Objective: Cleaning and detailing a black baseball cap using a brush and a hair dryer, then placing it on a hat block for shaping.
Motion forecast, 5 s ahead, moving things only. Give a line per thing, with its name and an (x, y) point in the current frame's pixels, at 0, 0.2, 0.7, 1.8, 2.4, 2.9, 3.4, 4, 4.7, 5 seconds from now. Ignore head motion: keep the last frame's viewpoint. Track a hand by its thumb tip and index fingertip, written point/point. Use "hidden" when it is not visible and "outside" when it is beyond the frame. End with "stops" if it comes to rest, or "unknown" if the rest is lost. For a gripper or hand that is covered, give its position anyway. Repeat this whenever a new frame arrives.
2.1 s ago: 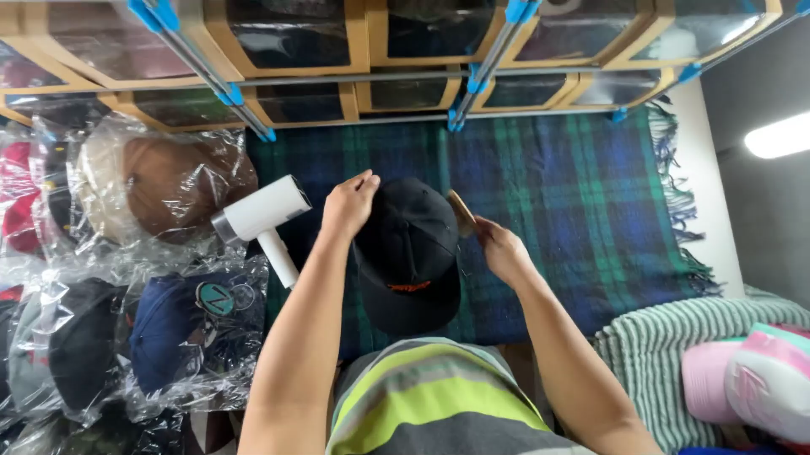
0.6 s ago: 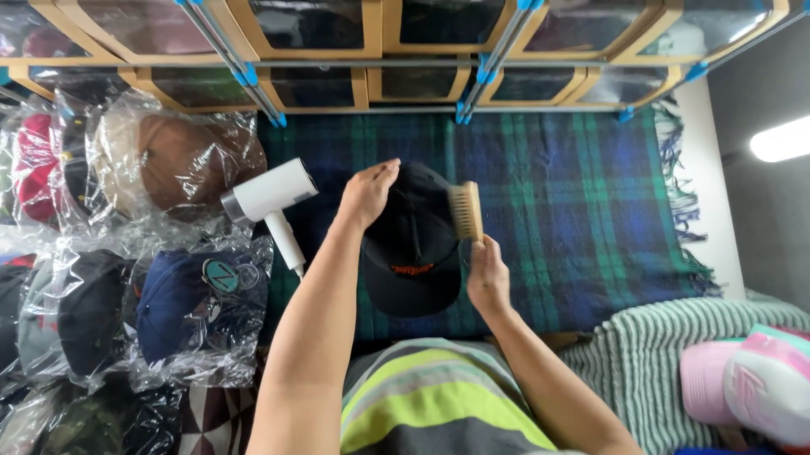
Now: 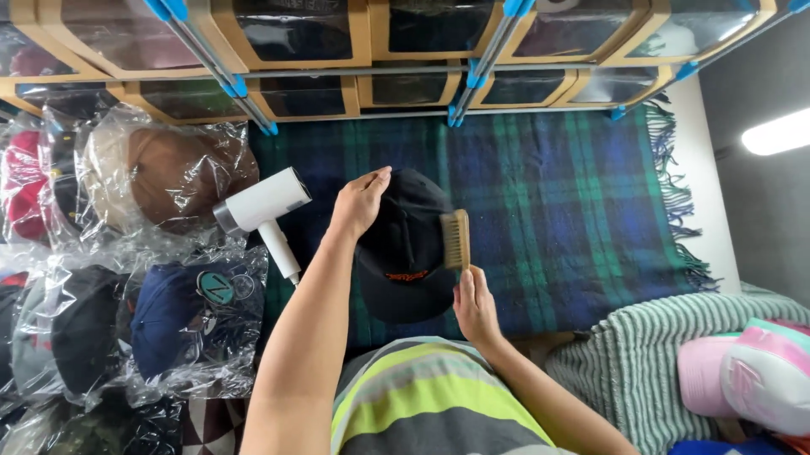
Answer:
wooden bristle brush: (459, 245) (473, 234) (467, 231) (430, 166) (438, 176) (461, 206) (465, 204) (470, 239) (439, 293) (419, 293)
left hand: (388, 172)/(389, 171) (387, 169)/(386, 170) (386, 171)/(388, 171) (406, 215)/(377, 181) (382, 180)/(393, 168) (385, 170)/(385, 174) (380, 172)/(377, 178) stops
right hand: (485, 276)/(479, 272) (482, 264)/(482, 255) (480, 258)/(477, 240) (454, 185)/(453, 176) (464, 180)/(454, 182) (480, 213)/(468, 205) (483, 233)/(483, 215) (481, 265)/(480, 246) (455, 316)/(456, 300) (453, 287)/(459, 288)

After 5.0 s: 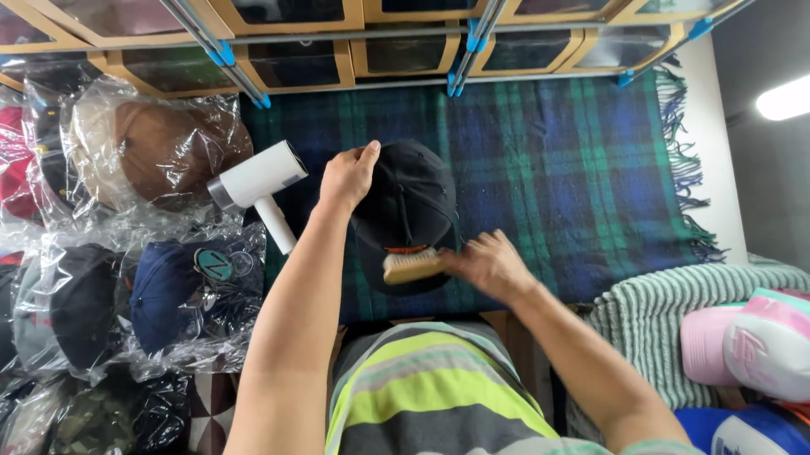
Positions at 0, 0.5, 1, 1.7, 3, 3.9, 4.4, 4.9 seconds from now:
wooden bristle brush: (418, 267) (440, 223) (468, 214) (433, 140) (459, 183) (445, 151) (463, 206) (494, 208)
left hand: (378, 144)/(373, 155) (377, 144)/(373, 155) (383, 140)/(386, 144) (381, 143)/(391, 145) (377, 135)/(366, 126) (383, 146)/(375, 137) stops
right hand: (452, 259)/(459, 261) (455, 248)/(459, 234) (478, 234)/(467, 245) (464, 165)/(457, 151) (472, 193)/(459, 193) (462, 179)/(462, 165) (474, 221)/(467, 217) (503, 244)/(502, 235)

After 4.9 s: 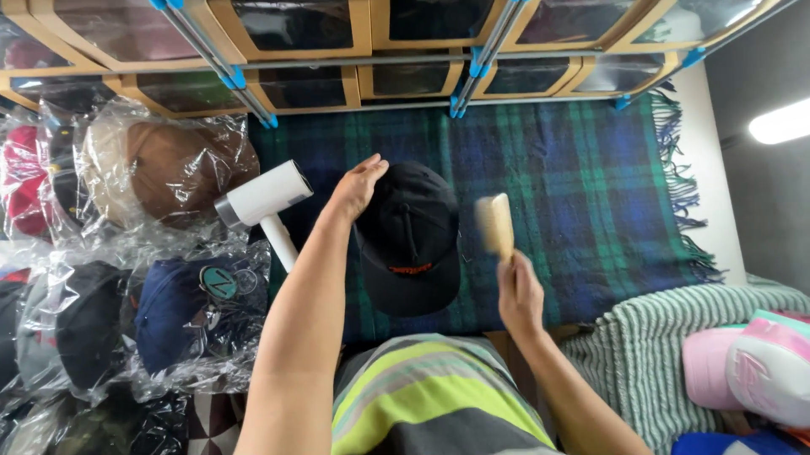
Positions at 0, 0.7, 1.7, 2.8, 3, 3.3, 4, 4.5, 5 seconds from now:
wooden bristle brush: (497, 230) (450, 225) (466, 207) (426, 159) (449, 172) (470, 202) (464, 221) (433, 275) (436, 270)
left hand: (390, 167)/(383, 159) (389, 167)/(380, 158) (387, 177)/(387, 167) (382, 183)/(384, 166) (385, 167)/(374, 155) (383, 178)/(378, 159) (380, 188)/(387, 173) (389, 169)/(382, 159) (384, 172)/(376, 161)
right hand: (506, 266)/(504, 257) (465, 255)/(460, 243) (480, 214)/(475, 221) (458, 190)/(450, 182) (475, 185)/(465, 193) (486, 210)/(485, 218) (482, 256)/(473, 243) (457, 295)/(460, 284) (464, 270)/(463, 258)

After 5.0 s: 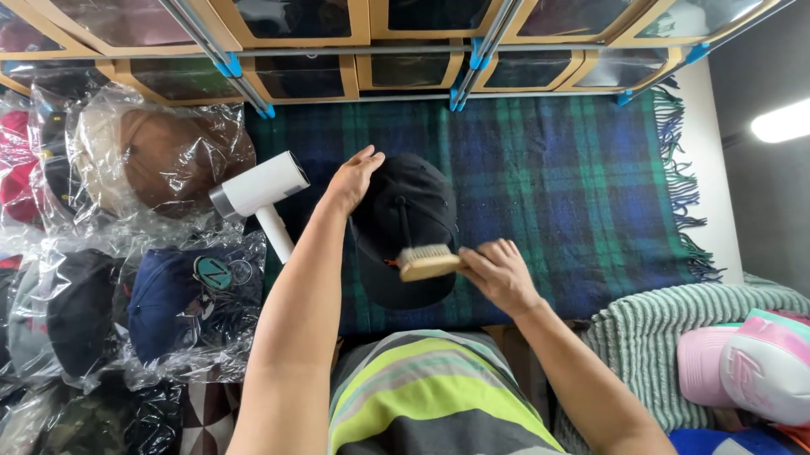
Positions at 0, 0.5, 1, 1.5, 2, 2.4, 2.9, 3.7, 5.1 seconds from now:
wooden bristle brush: (433, 263) (473, 218) (464, 205) (376, 161) (395, 148) (364, 168) (335, 190) (325, 217) (394, 168)
left hand: (382, 164)/(374, 152) (387, 184)/(385, 160) (384, 162)/(379, 152) (380, 194)/(359, 165) (385, 163)/(379, 137) (359, 174)/(355, 168) (326, 204)/(321, 195) (318, 229)/(313, 221) (381, 189)/(374, 163)
right hand: (461, 263)/(460, 251) (478, 241)/(473, 247) (472, 207)/(474, 226) (381, 238)/(385, 210) (399, 226)/(396, 212) (400, 225)/(396, 212) (396, 208)/(415, 178) (406, 187)/(427, 157) (419, 172)/(423, 154)

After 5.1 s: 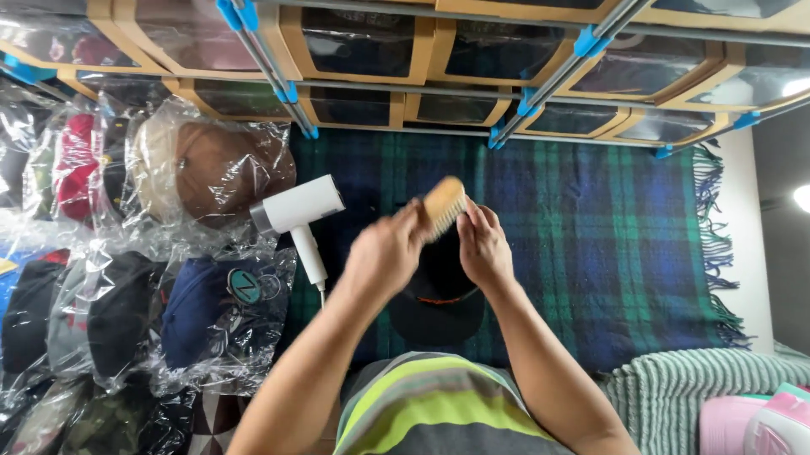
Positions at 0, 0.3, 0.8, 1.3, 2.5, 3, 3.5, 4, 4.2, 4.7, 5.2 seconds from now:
wooden bristle brush: (438, 211) (373, 258) (439, 277) (426, 321) (418, 289) (354, 266) (346, 262) (371, 258) (378, 272) (406, 239) (419, 193)
left hand: (423, 231)/(419, 205) (369, 278)/(356, 257) (439, 306)/(433, 290) (406, 330)/(401, 317) (416, 315)/(406, 311) (359, 288)/(356, 300) (325, 279)/(321, 268) (366, 285)/(371, 292) (371, 292)/(380, 303) (394, 266)/(389, 240) (404, 216)/(404, 197)
right hand: (461, 217)/(465, 199) (453, 215)/(451, 192) (441, 207)/(440, 193) (443, 205)/(442, 192) (442, 206)/(442, 192) (443, 204)/(442, 192) (446, 206)/(445, 191) (444, 210)/(444, 193) (444, 207)/(444, 191) (455, 236)/(467, 210) (464, 244)/(471, 219)

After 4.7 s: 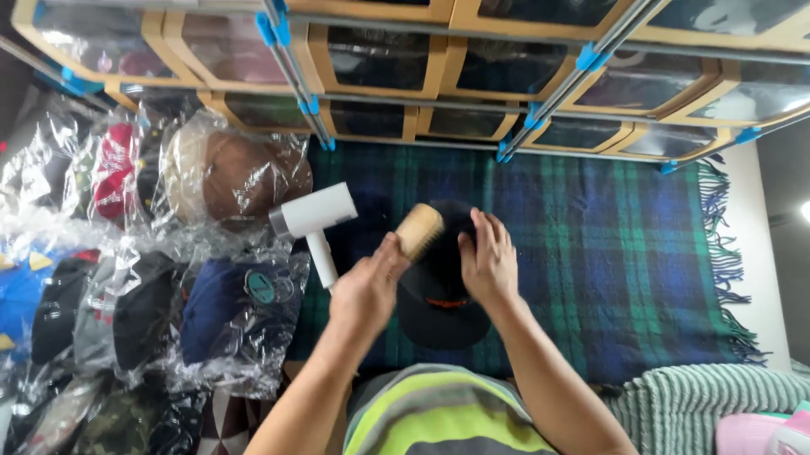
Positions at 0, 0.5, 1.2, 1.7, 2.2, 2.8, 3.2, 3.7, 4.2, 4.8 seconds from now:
wooden bristle brush: (415, 235) (428, 196) (471, 185) (429, 197) (427, 205) (422, 184) (451, 172) (451, 183) (386, 227) (422, 209)
left hand: (403, 261)/(399, 236) (414, 217)/(413, 199) (457, 181)/(461, 180) (400, 215)/(411, 195) (409, 225)/(407, 196) (401, 202)/(401, 178) (438, 172)/(440, 178) (433, 189)/(439, 184) (368, 235)/(371, 227) (404, 229)/(401, 210)
right hand: (462, 237)/(473, 212) (471, 245)/(478, 220) (472, 243)/(478, 226) (469, 245)/(478, 226) (457, 250)/(478, 218) stops

